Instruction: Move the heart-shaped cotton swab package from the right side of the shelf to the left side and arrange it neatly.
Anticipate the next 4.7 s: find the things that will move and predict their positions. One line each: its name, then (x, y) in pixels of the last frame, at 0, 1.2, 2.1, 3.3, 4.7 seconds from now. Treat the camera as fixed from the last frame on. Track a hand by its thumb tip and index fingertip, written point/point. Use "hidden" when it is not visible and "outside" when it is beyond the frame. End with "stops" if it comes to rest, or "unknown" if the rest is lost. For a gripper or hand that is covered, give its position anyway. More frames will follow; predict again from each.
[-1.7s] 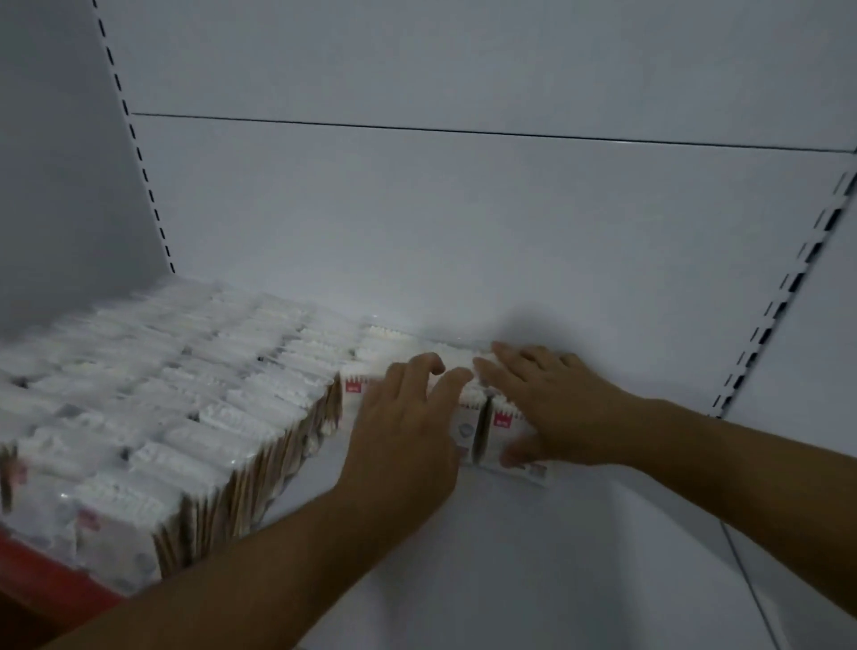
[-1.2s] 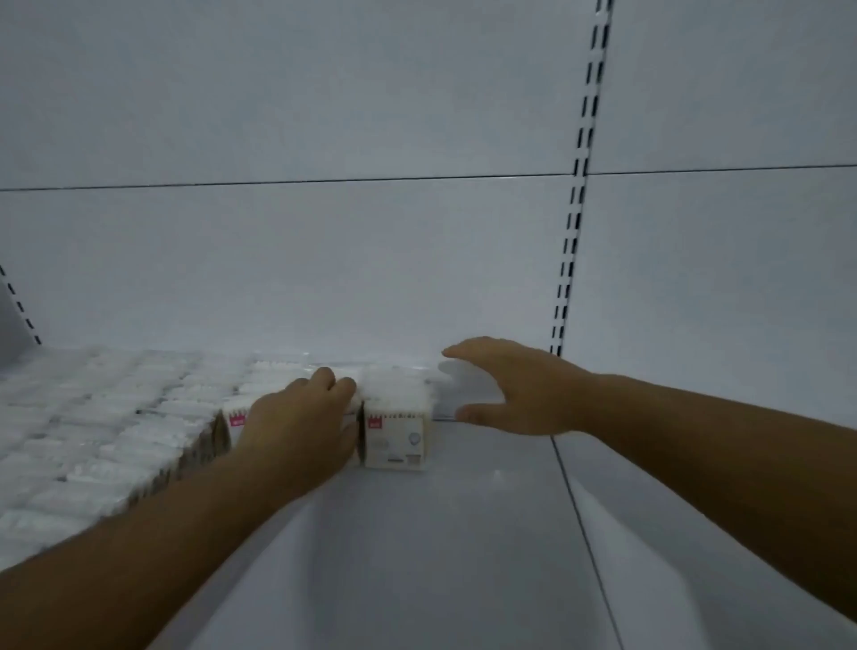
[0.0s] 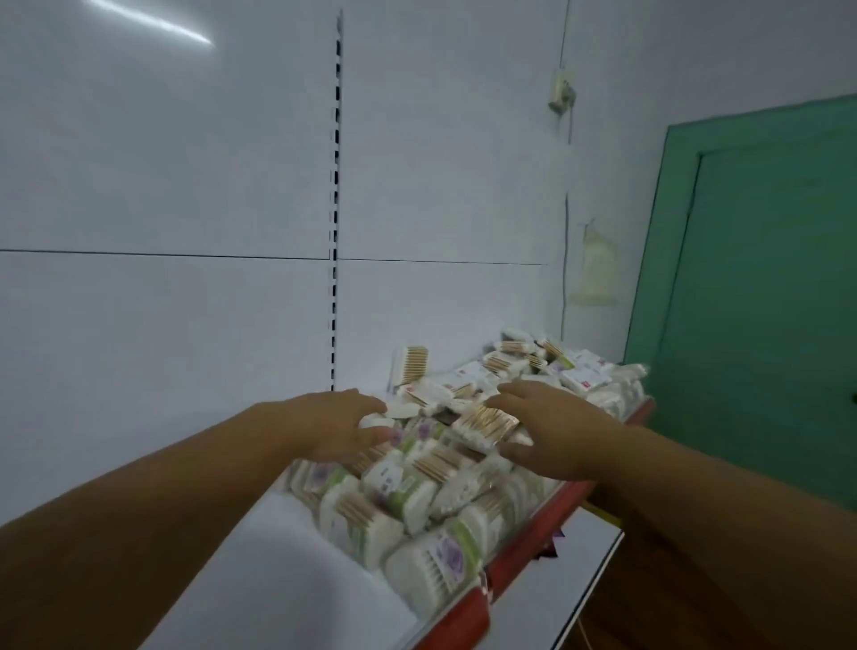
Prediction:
white cotton swab pack with red logo: hidden (336, 370) (377, 359) hidden hidden
left hand: (396, 426)/(391, 406) (329, 380)/(325, 373) (395, 361)/(385, 360) unknown
right hand: (491, 443)/(476, 391) (354, 368)/(339, 351) (450, 334)/(446, 332) unknown

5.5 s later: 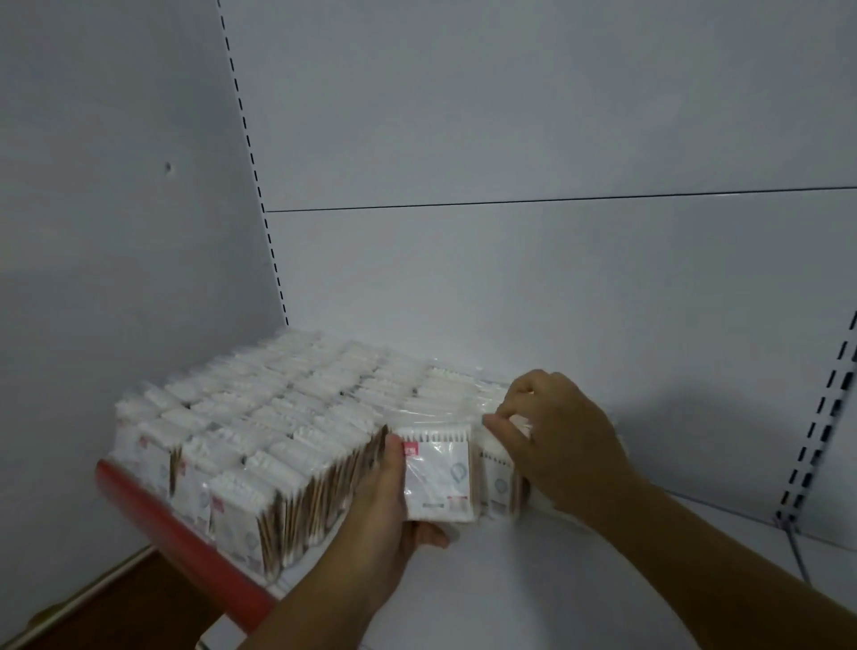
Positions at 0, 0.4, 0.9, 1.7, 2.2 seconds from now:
white cotton swab pack with red logo: (439, 473) (519, 451) (567, 497) (553, 503) hidden
white cotton swab pack with red logo: (501, 476) (484, 477) (484, 477) (484, 477) hidden
left hand: (400, 437)/(458, 462) (457, 455)/(486, 482) (512, 537)/(508, 480) (483, 523)/(490, 469) outside
right hand: (477, 410)/(497, 416) (518, 433)/(542, 408) (551, 482)/(531, 413) (548, 478)/(554, 383) outside

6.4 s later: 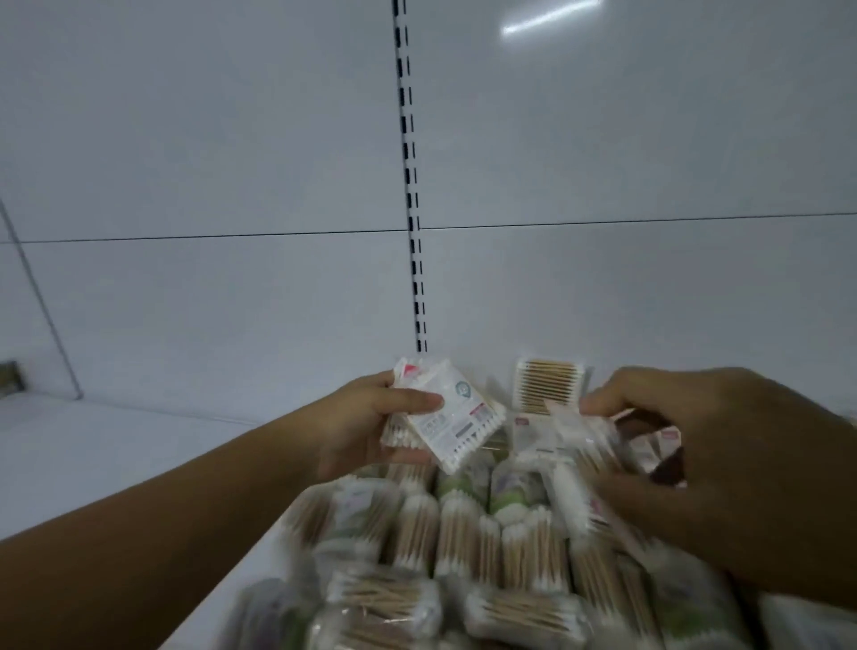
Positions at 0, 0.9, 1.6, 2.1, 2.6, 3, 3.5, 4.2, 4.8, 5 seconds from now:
white cotton swab pack with red logo: (407, 399) outside hidden hidden outside outside outside outside outside outside
white cotton swab pack with red logo: (453, 414) hidden outside outside outside outside stops
white cotton swab pack with red logo: (589, 456) outside outside hidden hidden hidden hidden outside stops
left hand: (439, 410)/(448, 394) outside outside outside outside outside outside outside outside outside
right hand: (579, 499)/(552, 431) outside outside outside outside outside outside outside outside outside

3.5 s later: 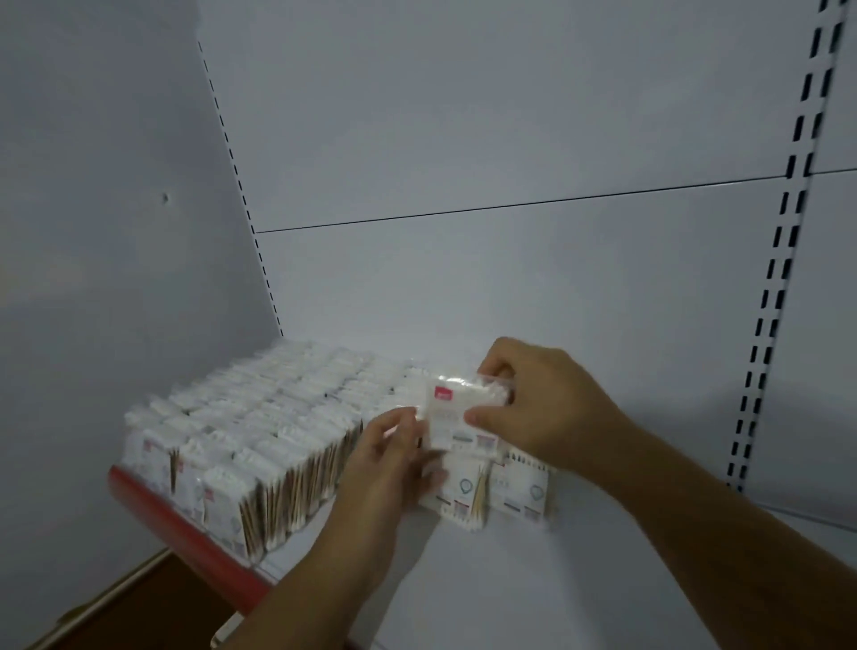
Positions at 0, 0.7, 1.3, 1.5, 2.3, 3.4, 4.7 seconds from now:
white cotton swab pack with red logo: (467, 417) (516, 489) (510, 485) (505, 482) (505, 482) hidden hidden
left hand: (415, 419)/(429, 419) (468, 477)/(420, 416) (459, 494)/(429, 437) (456, 487)/(416, 428) (432, 476)/(403, 459) unknown
right hand: (463, 411)/(485, 385) (503, 492)/(521, 440) (495, 494)/(489, 409) (495, 479)/(489, 407) (536, 550)/(525, 505) unknown

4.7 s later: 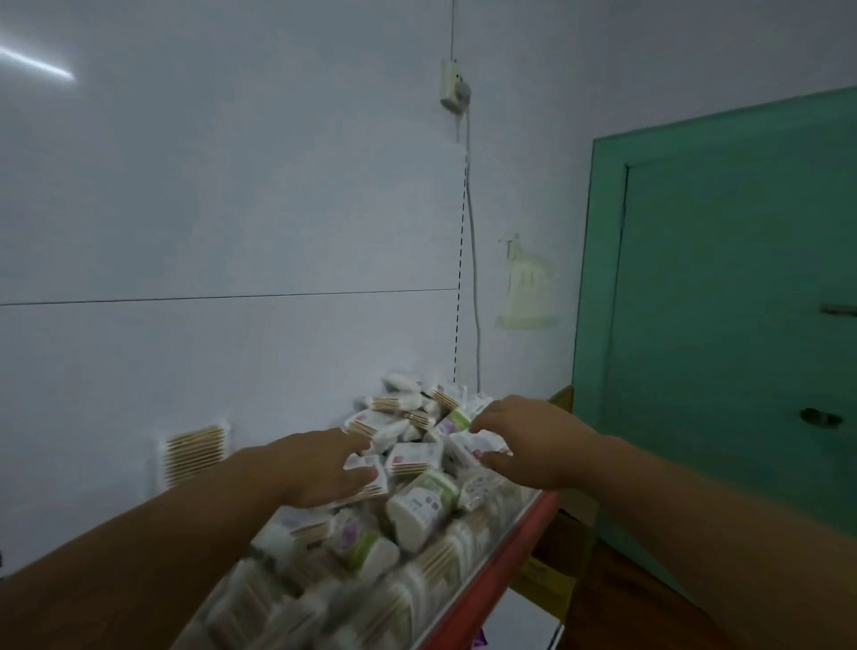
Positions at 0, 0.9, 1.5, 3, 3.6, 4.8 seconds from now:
white cotton swab pack with red logo: hidden (445, 367) (327, 372) (242, 384) hidden hidden
white cotton swab pack with red logo: hidden (433, 370) (417, 380) (294, 388) hidden hidden
left hand: (379, 467)/(374, 444) (394, 365)/(403, 365) (345, 379)/(341, 369) (306, 395)/(288, 381) unknown
right hand: (474, 448)/(462, 419) (439, 358)/(449, 349) (411, 366)/(431, 370) (351, 365)/(324, 341) unknown

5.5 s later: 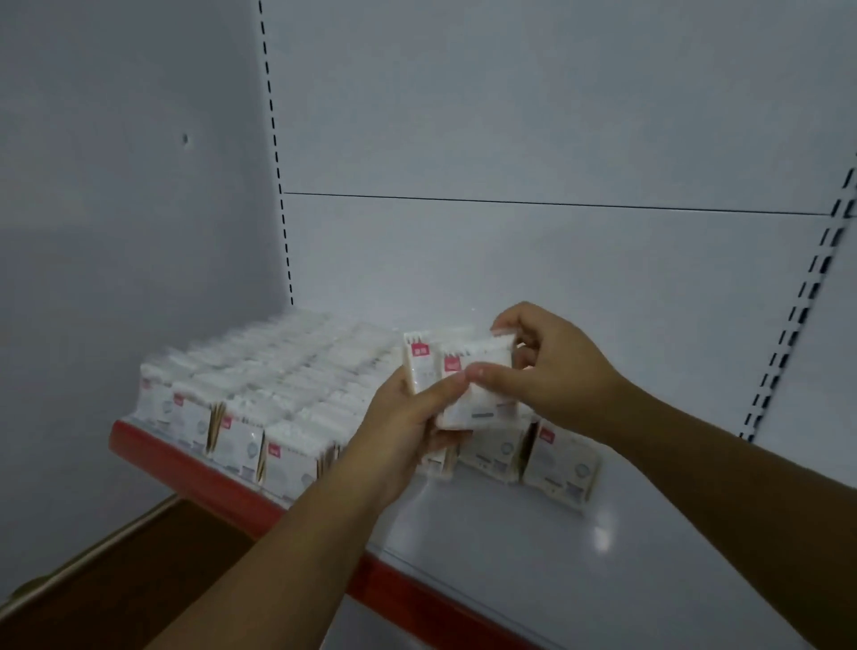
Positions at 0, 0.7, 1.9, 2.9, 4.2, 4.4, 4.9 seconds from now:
white cotton swab pack with red logo: (423, 365) (449, 393) (569, 480) (558, 477) hidden hidden hidden
white cotton swab pack with red logo: (475, 383) (491, 463) (498, 506) (500, 463) hidden hidden hidden
left hand: (472, 372)/(466, 357) (414, 364)/(471, 396) (477, 511)/(531, 478) (483, 462)/(526, 386) unknown
right hand: (466, 358)/(487, 343) (536, 321)/(520, 352) (552, 487)/(556, 411) (543, 488)/(551, 395) unknown

